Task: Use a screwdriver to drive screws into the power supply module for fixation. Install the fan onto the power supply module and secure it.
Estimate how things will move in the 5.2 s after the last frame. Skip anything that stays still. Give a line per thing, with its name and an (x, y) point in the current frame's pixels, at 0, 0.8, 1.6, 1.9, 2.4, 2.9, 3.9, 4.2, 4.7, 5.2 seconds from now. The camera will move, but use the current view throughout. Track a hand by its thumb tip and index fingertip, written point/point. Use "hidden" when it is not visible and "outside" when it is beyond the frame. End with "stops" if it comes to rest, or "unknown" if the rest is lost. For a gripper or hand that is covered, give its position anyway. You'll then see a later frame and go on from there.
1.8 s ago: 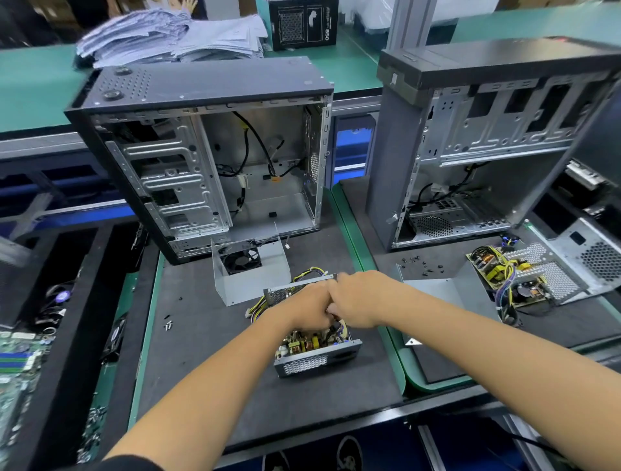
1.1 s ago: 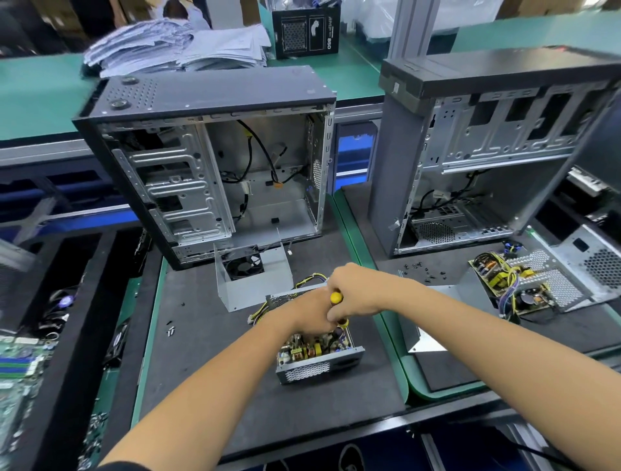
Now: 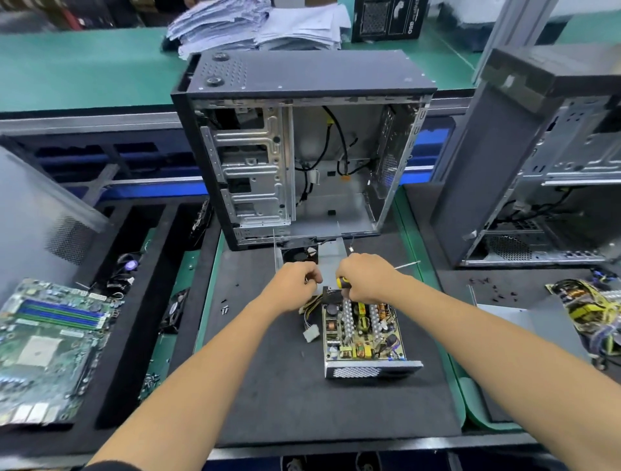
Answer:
yellow and black screwdriver: (374, 275) (384, 265) (379, 265) (380, 270) (370, 260) (352, 233) (344, 261) (360, 260) (395, 272) (388, 267)
black cooling fan: (299, 255) (299, 255) (299, 255) (299, 255) (299, 255) (307, 251) (329, 262) (343, 271) (352, 281) (341, 296)
left hand: (309, 281)/(319, 283) (339, 285)/(333, 288) (401, 365)/(397, 345) (395, 367)/(391, 348) (407, 360)/(396, 350) (307, 249)/(300, 232) (336, 250)/(339, 243) (351, 244)/(349, 258) (347, 282)/(350, 267) (340, 283)/(342, 280)
right hand: (344, 286)/(349, 284) (391, 279)/(395, 271) (376, 272)/(384, 276) (372, 277)/(384, 281) (364, 266)/(374, 270) (347, 239)/(354, 241) (316, 285)/(331, 263) (340, 287)/(349, 262) (365, 276)/(365, 266) (345, 276)/(349, 271)

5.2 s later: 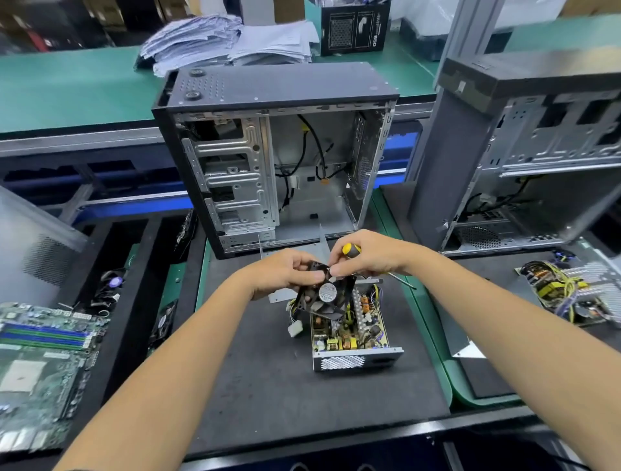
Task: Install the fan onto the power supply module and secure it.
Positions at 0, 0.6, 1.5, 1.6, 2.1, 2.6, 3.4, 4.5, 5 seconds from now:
yellow and black screwdriver: (369, 259) (376, 263) (360, 266) (364, 273) (388, 293) (388, 308) (413, 323) (418, 337) (427, 330)
black cooling fan: (327, 291) (335, 278) (325, 317) (323, 322) (341, 335) (335, 345) stops
left hand: (325, 278)/(327, 276) (295, 239)/(289, 245) (354, 310)/(340, 294) (357, 320)/(346, 302) (368, 331)/(366, 316) (359, 345)/(360, 329) (373, 317)/(378, 319) (364, 323)/(358, 325) (364, 334)/(358, 333)
right hand: (329, 271)/(333, 266) (338, 261)/(343, 264) (344, 283)/(336, 255) (356, 292)/(341, 268) (384, 306)/(371, 297) (392, 321)/(391, 319) (396, 331)/(397, 337) (388, 336)/(394, 342) (376, 320)/(393, 326)

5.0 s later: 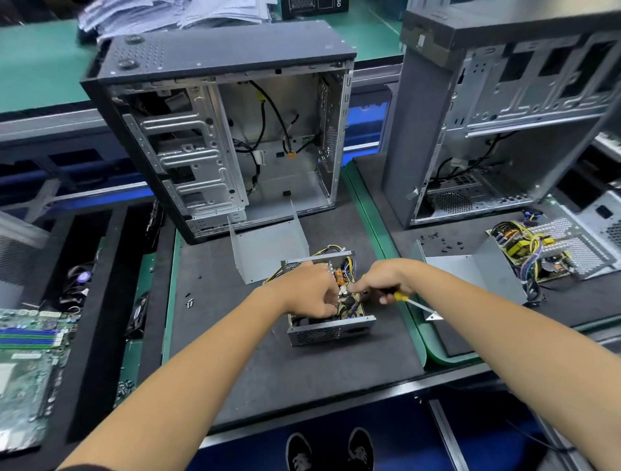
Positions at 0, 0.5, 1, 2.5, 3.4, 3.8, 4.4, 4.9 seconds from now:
yellow and black screwdriver: (399, 296) (362, 287) (362, 292) (357, 294) (256, 208) (216, 243) (206, 258) (238, 239)
left hand: (336, 306)/(332, 306) (334, 309)/(331, 311) (334, 308)/(330, 312) (335, 314)/(326, 314) (248, 254)/(249, 262) (169, 296)/(177, 289) (178, 300)/(188, 297) (242, 278)/(239, 278)
right hand: (350, 291)/(366, 296) (364, 302)/(364, 294) (368, 309)/(371, 300) (367, 306)/(368, 306) (245, 214)/(258, 220) (194, 220)/(228, 230) (187, 241)/(212, 249) (227, 222)/(248, 237)

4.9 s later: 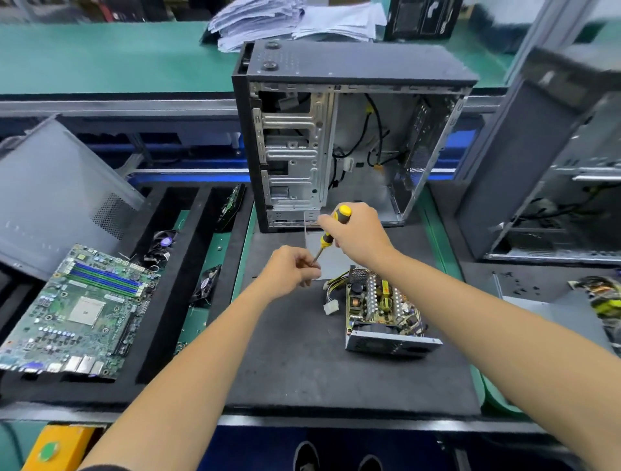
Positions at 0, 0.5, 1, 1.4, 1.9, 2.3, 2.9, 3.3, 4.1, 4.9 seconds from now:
yellow and black screwdriver: (329, 236) (376, 243) (390, 249) (403, 245) (412, 241) (418, 213) (415, 207) (400, 222) (376, 222) (374, 236)
power supply module: (386, 313) (386, 313) (386, 313) (390, 313) (389, 313) (400, 299) (405, 293) stops
black cooling fan: (376, 330) (376, 330) (376, 330) (376, 330) (380, 329) (389, 300) (391, 287) (386, 287) stops
small silver screw: (313, 263) (353, 274) (367, 283) (373, 284) (386, 274) (387, 248) (385, 244) (379, 259) (377, 266) (377, 264)
left hand: (316, 273)/(315, 273) (349, 278)/(347, 277) (364, 287)/(366, 287) (370, 301)/(363, 288) (364, 342)/(369, 327) (376, 284)/(381, 276) (375, 259)/(376, 283) (366, 266)/(379, 266) (367, 267)/(368, 273) (369, 265)/(374, 271)
right hand: (323, 218)/(338, 235) (374, 223)/(387, 241) (390, 225)/(400, 240) (402, 223)/(410, 238) (413, 219)/(419, 232) (424, 190)/(436, 211) (417, 177)/(437, 196) (398, 192)/(419, 214) (351, 226)/(360, 199) (373, 228)/(369, 222)

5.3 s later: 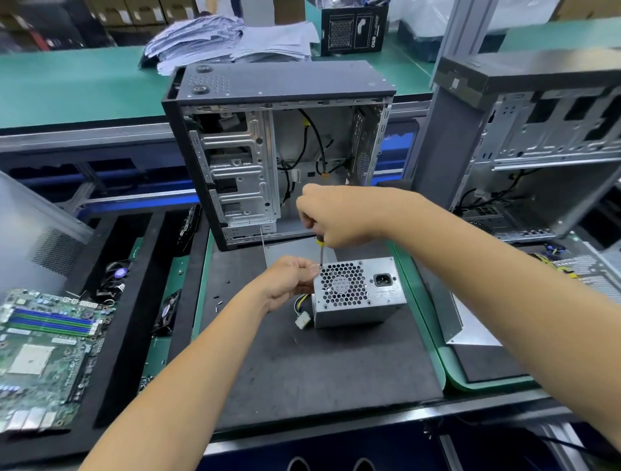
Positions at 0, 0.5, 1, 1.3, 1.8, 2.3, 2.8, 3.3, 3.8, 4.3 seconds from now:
right hand: (318, 226)/(317, 227) (317, 226)/(318, 222) (305, 217)/(318, 215) (305, 229)/(315, 221) (310, 227)/(311, 221) (299, 220)/(314, 215) (301, 215)/(315, 212) (296, 217)/(318, 214) (302, 222)/(322, 215) (302, 219)/(323, 214)

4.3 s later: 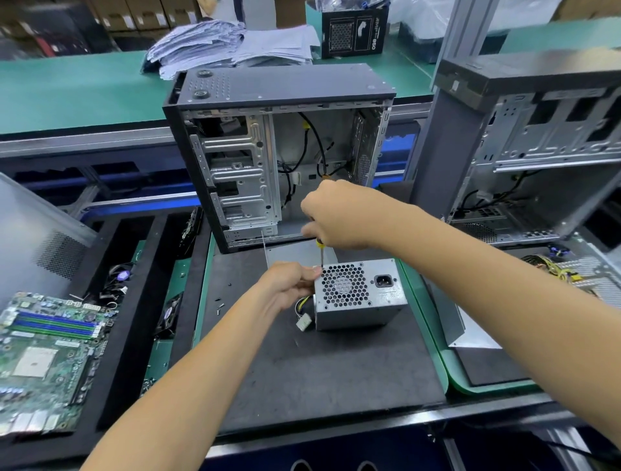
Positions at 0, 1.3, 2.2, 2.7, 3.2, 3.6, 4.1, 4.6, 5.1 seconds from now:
yellow and black screwdriver: (320, 242) (319, 238) (317, 241) (317, 240) (322, 245) (321, 246) (323, 245) (319, 253) (302, 236)
right hand: (302, 223)/(323, 217) (316, 226)/(317, 222) (316, 234)/(309, 226) (315, 228)/(313, 220) (314, 232)/(319, 218) (306, 217)/(324, 219) (305, 213)/(327, 216) (311, 225)/(314, 223) (285, 238)/(303, 228)

